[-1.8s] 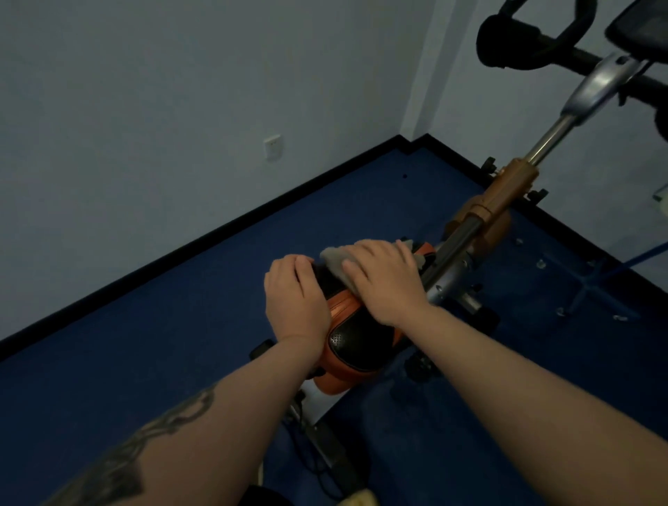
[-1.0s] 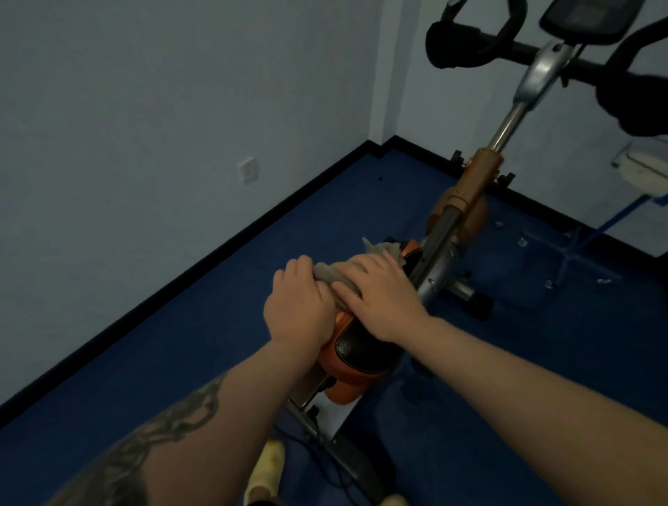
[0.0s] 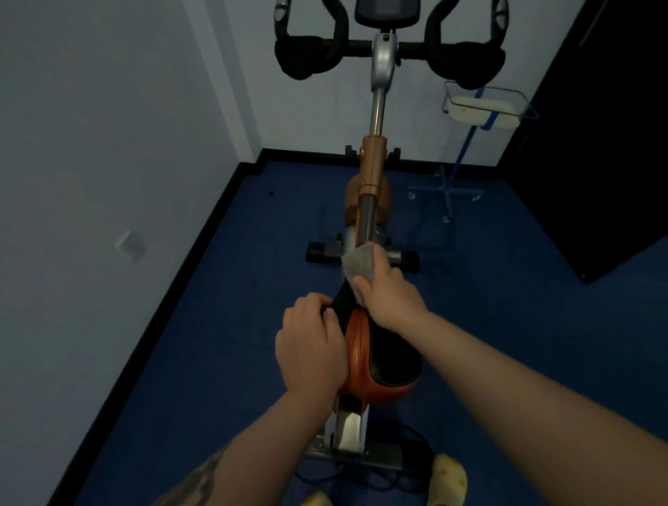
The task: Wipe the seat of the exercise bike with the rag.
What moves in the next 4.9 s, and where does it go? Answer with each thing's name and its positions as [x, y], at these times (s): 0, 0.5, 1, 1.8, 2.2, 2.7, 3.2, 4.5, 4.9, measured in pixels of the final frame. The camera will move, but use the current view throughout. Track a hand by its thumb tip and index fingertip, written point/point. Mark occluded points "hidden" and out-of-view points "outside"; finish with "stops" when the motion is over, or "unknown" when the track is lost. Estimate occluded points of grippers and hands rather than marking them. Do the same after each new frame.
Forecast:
gray rag: [360, 268] [374, 301] [382, 327] [380, 335] [377, 329] [366, 290] [331, 312] [296, 377] [313, 318]
left hand: [324, 307]/[332, 303] [326, 306]/[334, 302] [331, 309]/[336, 289] [334, 312]/[334, 291] [333, 312]/[336, 294] [325, 308]/[331, 295] [332, 335]/[277, 362] [391, 331]/[335, 374] [393, 331]/[287, 370]
right hand: [355, 272]/[376, 241] [368, 306]/[394, 288] [376, 332]/[402, 309] [367, 347]/[398, 311] [366, 341]/[396, 307] [361, 296]/[385, 263] [324, 306]/[320, 305] [290, 398]/[301, 372] [301, 322]/[296, 320]

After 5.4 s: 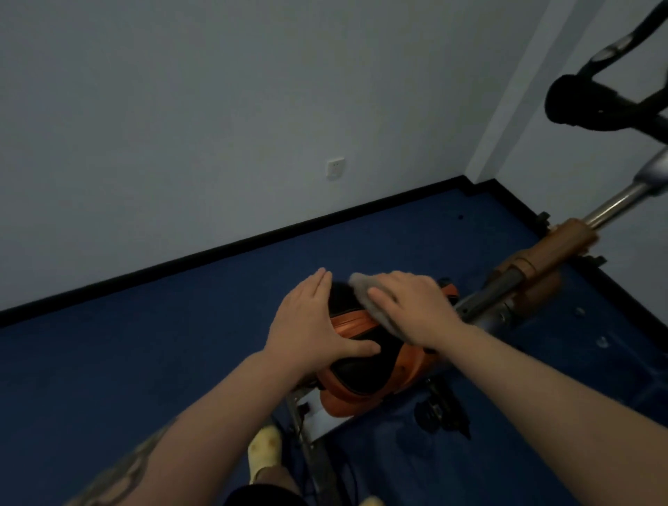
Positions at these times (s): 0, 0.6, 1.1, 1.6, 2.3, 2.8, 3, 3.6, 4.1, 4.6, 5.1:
gray rag: [371, 295] [392, 279] [422, 271] [433, 299] [380, 343] [398, 343] [378, 363] [371, 337] [379, 340] [401, 352] [418, 312]
left hand: [379, 349]/[330, 267] [383, 299]/[361, 300] [366, 288]/[383, 284] [362, 282]/[380, 281] [363, 281]/[379, 283] [362, 280]/[378, 284] [361, 279]/[378, 283] [367, 282]/[382, 282] [367, 284]/[376, 298] [365, 288]/[387, 288] [364, 286]/[387, 286]
right hand: [367, 286]/[366, 282] [392, 271]/[402, 286] [424, 272]/[437, 267] [424, 291]/[441, 305] [365, 332]/[404, 348] [394, 327]/[405, 346] [367, 345]/[389, 363] [356, 327]/[402, 347] [366, 330]/[400, 353] [400, 331]/[409, 372] [408, 307]/[425, 330]

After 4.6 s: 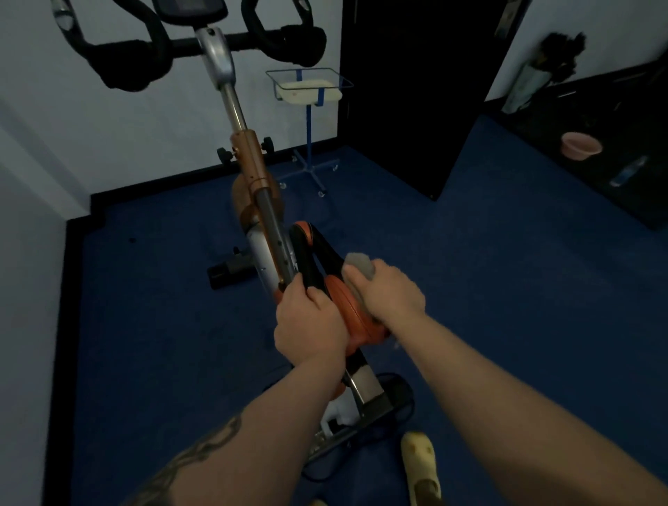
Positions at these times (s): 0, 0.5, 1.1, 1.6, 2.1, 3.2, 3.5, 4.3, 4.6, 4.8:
gray rag: [359, 269] [321, 252] [308, 237] [290, 239] [293, 263] [322, 316] [294, 346] [309, 378] [313, 346] [301, 325]
left hand: [306, 288]/[302, 270] [303, 289]/[300, 271] [301, 290]/[299, 272] [300, 291]/[299, 276] [294, 300]/[295, 287] [372, 270]/[318, 361] [385, 274]/[320, 354] [376, 280]/[341, 308] [379, 277]/[338, 317] [386, 272]/[324, 369]
right hand: [349, 263]/[368, 270] [319, 258]/[334, 253] [313, 248]/[314, 230] [283, 233]/[284, 239] [281, 259]/[298, 274] [324, 315]/[293, 334] [299, 350]/[274, 359] [320, 379]/[309, 363] [328, 353]/[312, 360] [307, 331]/[296, 329]

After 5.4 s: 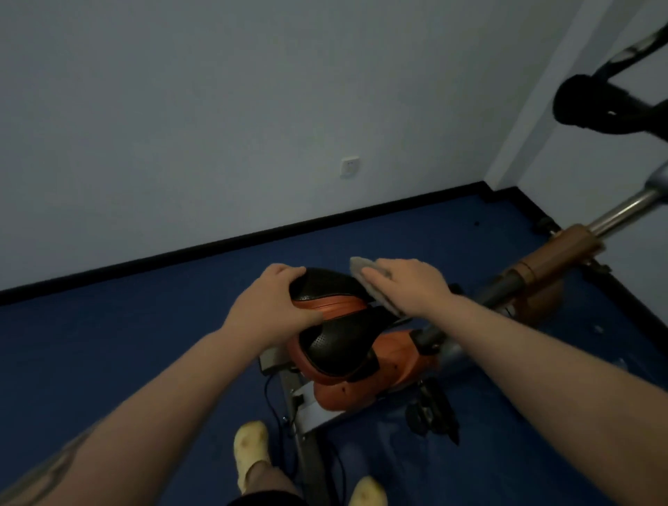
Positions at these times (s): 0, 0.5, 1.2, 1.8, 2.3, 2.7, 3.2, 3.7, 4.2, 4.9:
gray rag: [371, 276] [391, 271] [390, 304] [349, 315] [363, 306] [365, 317] [377, 322] [366, 326] [353, 324] [375, 332]
left hand: [325, 313]/[306, 262] [339, 275]/[348, 265] [330, 278]/[357, 273] [328, 274]/[355, 271] [329, 273]/[352, 271] [329, 274]/[352, 273] [326, 275]/[351, 273] [326, 276]/[350, 273] [325, 275]/[349, 275] [329, 282]/[349, 277]
right hand: [362, 268]/[377, 285] [395, 266]/[402, 280] [381, 298]/[420, 300] [339, 305]/[389, 318] [353, 300]/[396, 312] [355, 308]/[392, 328] [375, 311]/[385, 328] [357, 314]/[378, 328] [341, 311]/[382, 325] [375, 319]/[373, 328]

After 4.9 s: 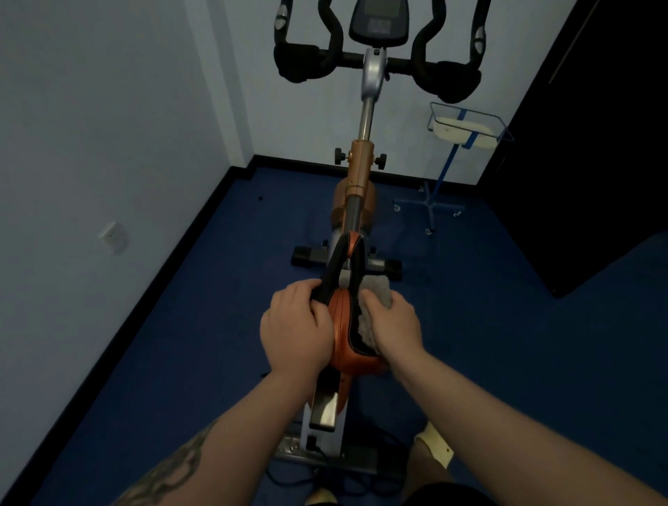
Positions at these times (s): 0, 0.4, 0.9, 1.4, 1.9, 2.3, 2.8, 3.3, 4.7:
gray rag: [374, 295] [356, 269] [348, 234] [319, 265] [322, 290] [342, 286] [355, 295] [365, 306] [355, 310]
left hand: [312, 304]/[319, 284] [314, 303]/[320, 283] [302, 302]/[305, 288] [298, 325]/[280, 307] [309, 335]/[285, 311] [309, 306]/[317, 285] [312, 294]/[324, 274] [311, 295]/[323, 272] [317, 304]/[320, 280]
right hand: [367, 287]/[365, 297] [351, 260]/[363, 271] [342, 227]/[351, 228] [309, 266]/[317, 266] [318, 305]/[308, 274] [333, 296]/[348, 262] [348, 298]/[371, 279] [356, 310]/[376, 291] [341, 315]/[373, 285]

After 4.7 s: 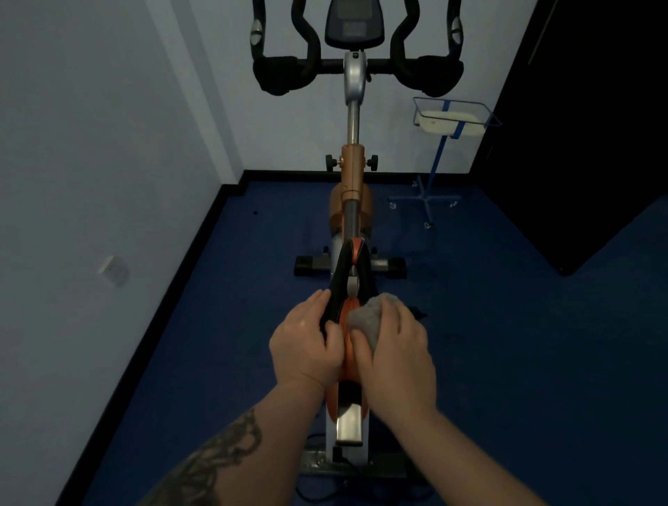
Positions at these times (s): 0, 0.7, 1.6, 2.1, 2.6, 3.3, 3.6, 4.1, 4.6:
gray rag: [369, 319] [374, 299] [373, 303] [380, 311] [380, 311] [375, 281] [366, 280] [353, 266] [354, 283]
left hand: [330, 318]/[329, 292] [329, 319]/[329, 292] [329, 322]/[330, 293] [329, 319]/[329, 292] [326, 318]/[331, 294] [323, 320]/[333, 292] [320, 321]/[330, 293] [321, 316]/[324, 293] [338, 337]/[303, 327]
right hand: [356, 326]/[384, 291] [365, 297]/[383, 289] [367, 305]/[384, 287] [371, 317]/[385, 298] [370, 318]/[385, 303] [365, 272]/[375, 291] [357, 278]/[375, 283] [345, 262]/[366, 237] [343, 278]/[323, 287]

